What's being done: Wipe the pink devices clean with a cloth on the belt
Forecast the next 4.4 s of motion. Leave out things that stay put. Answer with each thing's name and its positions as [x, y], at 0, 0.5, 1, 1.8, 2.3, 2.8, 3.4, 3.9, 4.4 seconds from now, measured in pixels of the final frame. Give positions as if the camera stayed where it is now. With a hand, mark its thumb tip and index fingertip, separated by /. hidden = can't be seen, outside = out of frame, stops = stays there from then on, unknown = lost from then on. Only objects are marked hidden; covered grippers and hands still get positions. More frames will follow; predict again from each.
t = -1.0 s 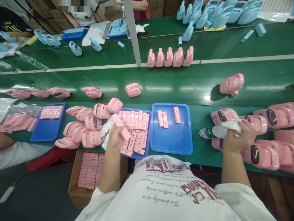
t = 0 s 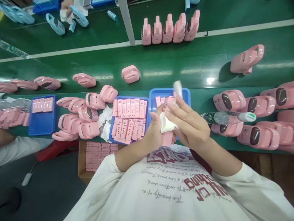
white cloth: [169, 122] [168, 125] [185, 129] [176, 120] [256, 85] [247, 109] [193, 73] [179, 110] hidden
pink stick-shaped microphone: [168, 130] [168, 133] [171, 125] [171, 125] [167, 122] [156, 116] [141, 114] [144, 107] [144, 108]
pink speaker with handle: [229, 100] [229, 100] [229, 100] [229, 100] [229, 100] [226, 97] [185, 61] [192, 67] [192, 67]
left hand: [149, 111]/[176, 105] [147, 116]/[177, 108] [143, 112]/[174, 104] [153, 123]/[173, 108] [162, 111]/[166, 109] [156, 107]/[161, 109] [140, 107]/[143, 105] [143, 97]/[145, 101] [140, 104]/[142, 97]
right hand: [174, 128]/[167, 114] [172, 129]/[160, 121] [190, 127]/[187, 118] [172, 127]/[166, 126] [287, 64]/[279, 60] [229, 92]/[239, 96] [190, 61]/[192, 62] [173, 107]/[175, 106] unknown

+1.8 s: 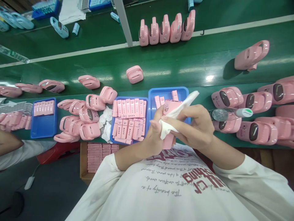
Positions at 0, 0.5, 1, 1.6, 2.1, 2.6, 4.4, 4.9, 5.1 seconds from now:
white cloth: [175, 118] [252, 82] [245, 106] [191, 72] [178, 109] hidden [143, 123] [189, 147] [191, 142]
pink stick-shaped microphone: [170, 123] [162, 119] [154, 112] [140, 109] [142, 102] [136, 105] [128, 120] [143, 122] [163, 131]
pink speaker with handle: [227, 98] [227, 98] [224, 94] [182, 60] [189, 66] stops
pink stick-shaped microphone: [175, 96] [175, 96] [175, 96] [175, 96] [172, 91] hidden [167, 76] stops
left hand: [151, 120]/[172, 106] [160, 109]/[165, 107] [155, 106]/[160, 107] [140, 107]/[143, 104] [143, 97]/[145, 100] [139, 103]/[141, 97] [120, 118]/[126, 104] [147, 121]/[147, 109] [168, 131]/[166, 126]
right hand: [171, 124]/[165, 123] [280, 61]/[273, 57] [227, 90]/[237, 93] [188, 61]/[190, 62] [172, 106]/[175, 105] unknown

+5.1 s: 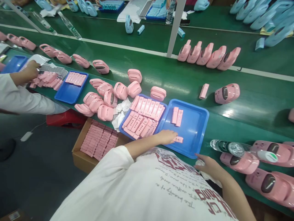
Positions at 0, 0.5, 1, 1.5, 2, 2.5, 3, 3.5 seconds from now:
white cloth: [200, 160] [205, 154] [192, 143] [191, 134] [205, 122] [172, 134] [212, 138] [220, 138]
pink stick-shaped microphone: hidden hidden [151, 107] [172, 121] [175, 125] [182, 116] [179, 121] [189, 124]
left hand: [179, 141]/[178, 136] [153, 119]/[155, 114] [149, 111]/[147, 105] [172, 124]/[174, 112] [169, 104]/[190, 112] [161, 103]/[188, 112] [183, 121]/[184, 115] [187, 121]/[192, 122]

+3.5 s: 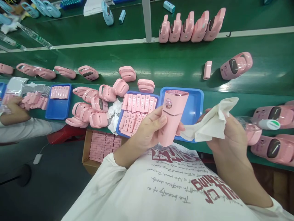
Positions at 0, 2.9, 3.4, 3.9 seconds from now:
white cloth: [212, 122] hidden [283, 119] [272, 88]
pink stick-shaped microphone: [172, 117] [168, 109] [170, 99] [167, 67]
pink speaker with handle: [273, 117] [273, 117] [284, 102] [247, 55]
left hand: [167, 116]/[177, 113] [171, 98]/[184, 99] [172, 101]/[171, 97] [172, 71]/[166, 69]

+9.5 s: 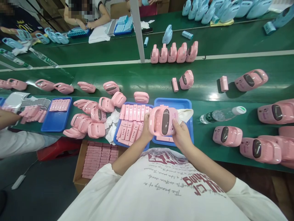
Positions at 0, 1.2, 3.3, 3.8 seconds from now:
white cloth: [185, 115] [177, 109] [174, 108] [161, 92]
pink speaker with handle: [164, 121] [164, 127] [147, 80] [148, 80]
pink stick-shaped microphone: hidden hidden [169, 96] [156, 82]
left hand: [155, 118]/[156, 114] [155, 117]/[157, 118] [151, 72]/[149, 73] [121, 78]/[119, 78]
right hand: [172, 119]/[167, 114] [174, 117]/[176, 127] [168, 101]/[168, 101] [159, 85]/[162, 86]

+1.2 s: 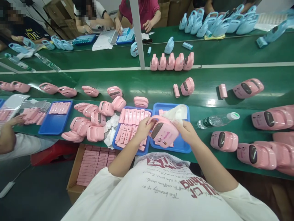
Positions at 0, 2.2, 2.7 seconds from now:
white cloth: [176, 114] [173, 113] [161, 97]
pink speaker with handle: [163, 131] [147, 85] [148, 86]
pink stick-shaped microphone: hidden [168, 102] [156, 88]
left hand: [155, 121]/[156, 123] [151, 79]/[149, 79] [122, 83]/[121, 84]
right hand: [172, 122]/[175, 131] [167, 106]/[167, 106] [159, 91]/[162, 92]

